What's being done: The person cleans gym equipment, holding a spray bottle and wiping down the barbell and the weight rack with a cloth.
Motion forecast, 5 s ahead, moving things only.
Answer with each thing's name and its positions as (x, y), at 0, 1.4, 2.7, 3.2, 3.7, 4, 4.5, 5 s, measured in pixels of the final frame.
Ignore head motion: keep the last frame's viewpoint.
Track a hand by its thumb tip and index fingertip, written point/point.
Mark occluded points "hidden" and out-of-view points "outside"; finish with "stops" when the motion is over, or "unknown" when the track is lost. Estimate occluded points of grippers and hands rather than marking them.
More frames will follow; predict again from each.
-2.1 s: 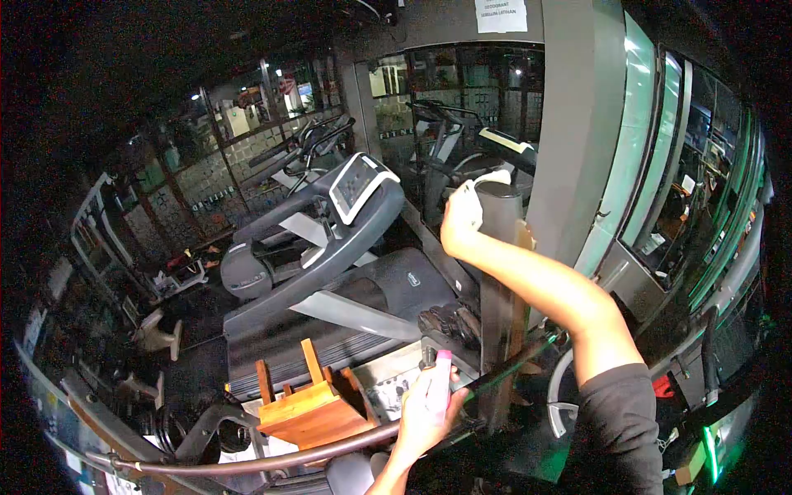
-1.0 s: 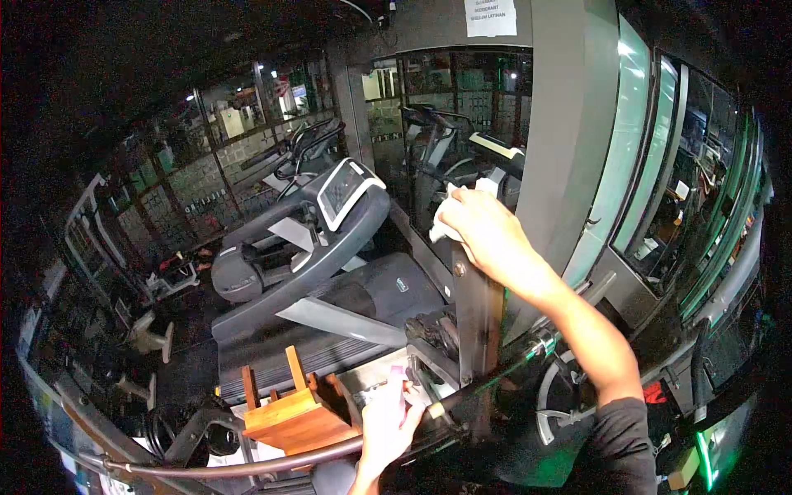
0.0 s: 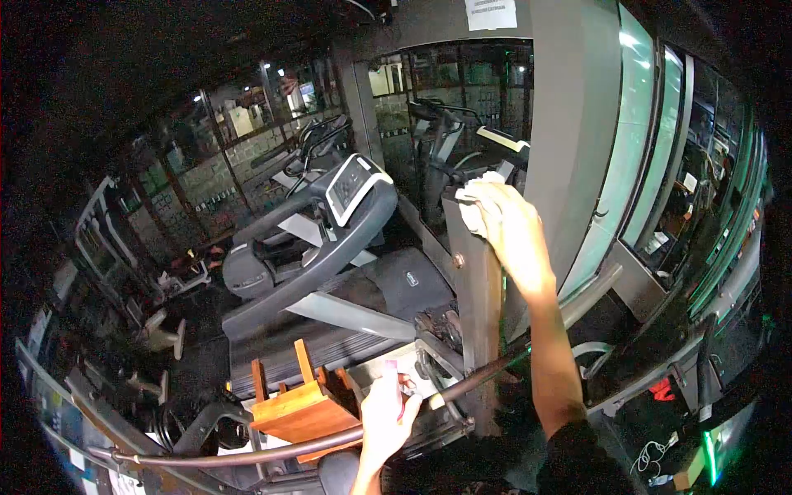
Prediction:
spray bottle with pink nozzle: (391, 387) (405, 419) (394, 439) (417, 438) (418, 443) (428, 441) (413, 450) (417, 461)
off-white cleaning cloth: (476, 204) (499, 250) (450, 284) (429, 245) (444, 355) (453, 270) (436, 343) (455, 343)
left hand: (415, 395)/(390, 356) (422, 432)/(421, 406) (413, 448)/(408, 432) (434, 449)/(427, 426) (440, 453)/(432, 432) (446, 452)/(440, 433) (430, 459)/(425, 426) (433, 467)/(423, 430)
right hand: (483, 203)/(473, 197) (484, 300)/(478, 273) (449, 311)/(451, 302) (433, 289)/(436, 280) (447, 356)/(445, 353) (453, 306)/(453, 300) (442, 348)/(438, 345) (462, 366)/(456, 362)

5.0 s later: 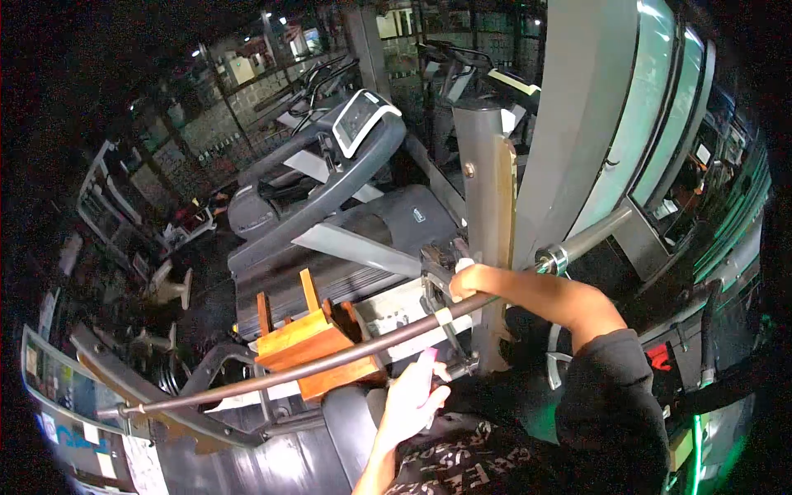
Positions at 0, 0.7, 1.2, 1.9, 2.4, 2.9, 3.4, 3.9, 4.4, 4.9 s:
spray bottle with pink nozzle: (424, 377) (440, 472) outside (573, 392) (546, 349) (562, 284) (567, 280) (577, 271) (587, 257) (595, 233)
off-white cleaning cloth: (463, 266) (505, 402) (552, 440) (615, 329) (601, 304) (580, 210) (563, 222) (557, 231) (549, 219) (561, 212)
left hand: (441, 387)/(432, 341) (461, 477)/(449, 451) outside/(495, 489) (586, 384)/(576, 371) (565, 341)/(542, 323) (573, 276)/(546, 263) (572, 264)/(558, 263) (579, 254)/(565, 258) (585, 244)/(579, 249) (592, 218)/(586, 224)
right hand: (470, 290)/(464, 286) (528, 375)/(510, 367) (564, 415)/(555, 425) (618, 321)/(604, 316) (620, 287)/(593, 278) (583, 193)/(564, 192) (557, 206)/(543, 214) (551, 219)/(538, 224) (542, 208)/(535, 215) (553, 199)/(547, 206)

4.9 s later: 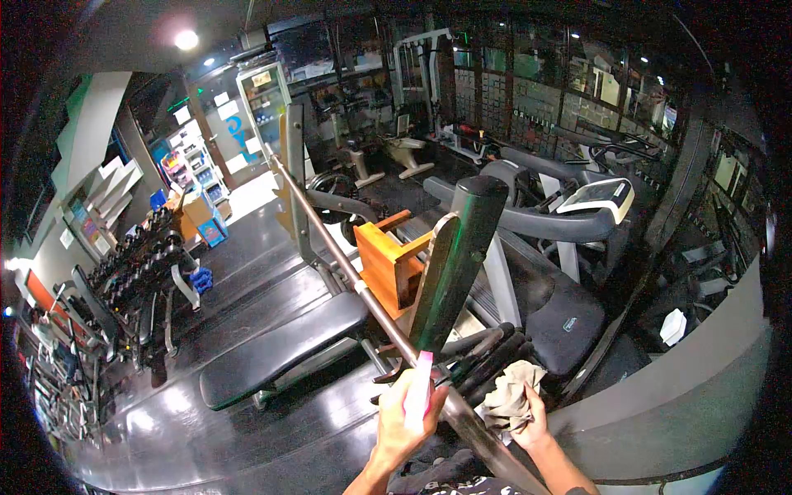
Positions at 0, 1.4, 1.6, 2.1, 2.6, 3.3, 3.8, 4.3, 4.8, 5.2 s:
spray bottle with pink nozzle: (420, 389) (450, 402) (463, 410) (459, 413) (443, 427) (425, 433) (420, 437) (418, 435) (397, 425) (386, 409)
off-white cleaning cloth: (512, 396) (442, 260) (429, 327) (435, 243) (438, 333) (429, 341) (431, 280) (456, 297) (433, 228) (415, 283)
left hand: (444, 387)/(434, 377) (480, 396)/(469, 380) (494, 405)/(481, 384) (491, 410)/(475, 386) (475, 410)/(460, 393) (453, 421)/(437, 407) (448, 425)/(432, 410) (446, 425)/(430, 408) (430, 416)/(412, 398) (416, 402)/(404, 384)
right hand: (526, 381)/(513, 375) (448, 285)/(436, 262) (444, 332)/(432, 309) (436, 270)/(423, 243) (448, 336)/(446, 307) (438, 341)/(428, 319) (443, 299)/(433, 277) (460, 314)/(470, 282) (415, 252)/(408, 240) (401, 315)/(398, 309)

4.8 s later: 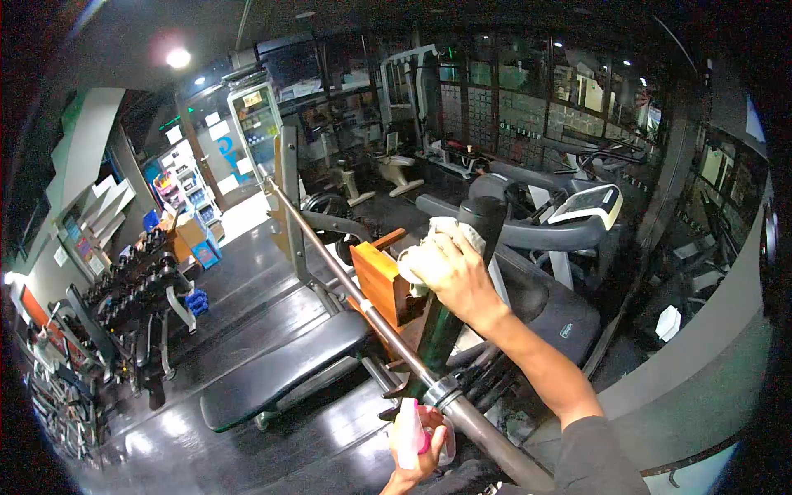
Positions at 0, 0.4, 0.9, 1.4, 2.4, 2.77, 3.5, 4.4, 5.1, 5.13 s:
spray bottle with pink nozzle: (416, 434) (405, 420) (422, 423) (450, 401) (448, 395) (447, 403) (447, 405) (452, 405) (437, 408) (436, 408)
off-white cleaning cloth: (441, 247) (424, 300) (440, 307) (453, 209) (454, 200) (483, 189) (481, 207) (494, 203) (469, 336) (468, 336)
left hand: (447, 423)/(428, 407) (433, 411)/(420, 395) (454, 412)/(438, 392) (480, 397)/(469, 379) (477, 389)/(464, 369) (477, 395)/(465, 378) (478, 397)/(470, 382) (481, 398)/(472, 381) (466, 400)/(450, 381) (465, 400)/(450, 381)
right hand: (425, 270)/(418, 259) (412, 330)/(409, 325) (455, 306)/(443, 281) (463, 209)/(450, 196) (476, 194)/(468, 172) (496, 186)/(489, 168) (498, 202)/(493, 183) (509, 205)/(504, 185) (468, 321)/(475, 307) (469, 319)/(476, 306)

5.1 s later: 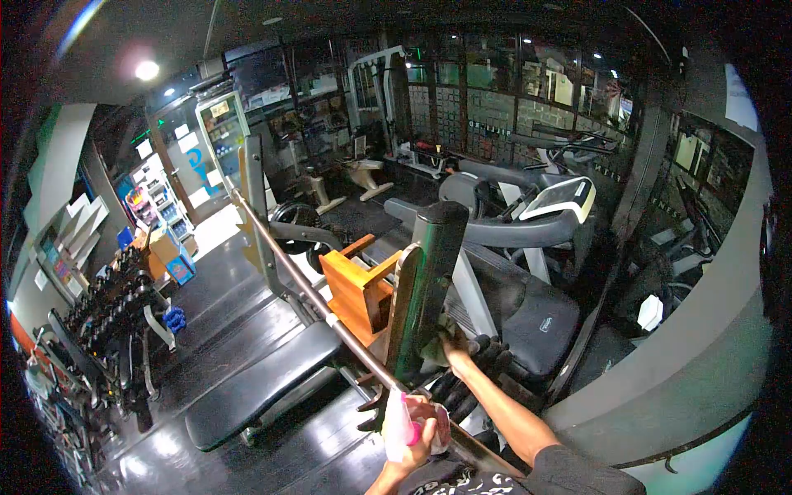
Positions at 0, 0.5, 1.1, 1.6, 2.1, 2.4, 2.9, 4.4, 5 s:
off-white cleaning cloth: (441, 343) (474, 240) (455, 306) (442, 343) (470, 237) (437, 366) (471, 243) (458, 220) (486, 236)
left hand: (435, 415)/(417, 396) (441, 416)/(424, 398) (428, 406)/(418, 387) (441, 408)/(425, 388) (447, 424)/(428, 401) (449, 425)/(431, 401) (440, 421)/(417, 402) (450, 423)/(436, 407) (448, 423)/(433, 406)
right hand: (440, 326)/(446, 311) (482, 239)/(473, 225) (458, 286)/(464, 281) (440, 325)/(453, 315) (471, 243)/(481, 232) (433, 358)/(436, 349) (471, 239)/(469, 225) (469, 246)/(473, 220) (480, 238)/(487, 223)

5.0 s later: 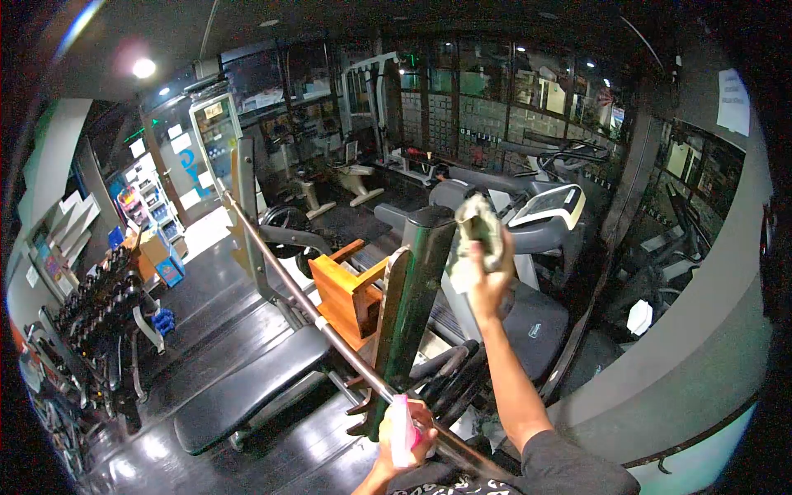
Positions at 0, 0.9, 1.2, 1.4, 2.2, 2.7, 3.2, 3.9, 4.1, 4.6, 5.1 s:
spray bottle with pink nozzle: (403, 429) (407, 426) (402, 424) (399, 423) (408, 408) (425, 413) (427, 419) (424, 413) (427, 416) (415, 411) (421, 407)
off-white cleaning cloth: (475, 240) (406, 220) (446, 211) (464, 201) (465, 215) (418, 208) (457, 199) (414, 214) (420, 211) (449, 208) (421, 213)
left hand: (438, 425)/(423, 408) (438, 424)/(427, 412) (436, 423)/(424, 406) (432, 423)/(419, 398) (433, 422)/(422, 388) (449, 417)/(441, 391) (450, 419)/(443, 396) (447, 415)/(439, 389) (450, 422)/(442, 398) (443, 416)/(431, 388) (446, 414)/(437, 388)
right hand: (469, 242)/(477, 227) (412, 227)/(402, 208) (440, 199)/(435, 188) (461, 187)/(455, 175) (455, 198)/(448, 194) (424, 201)/(418, 190) (460, 198)/(459, 185) (420, 211)/(419, 194) (422, 208)/(423, 191) (446, 198)/(447, 182) (429, 207)/(426, 190)

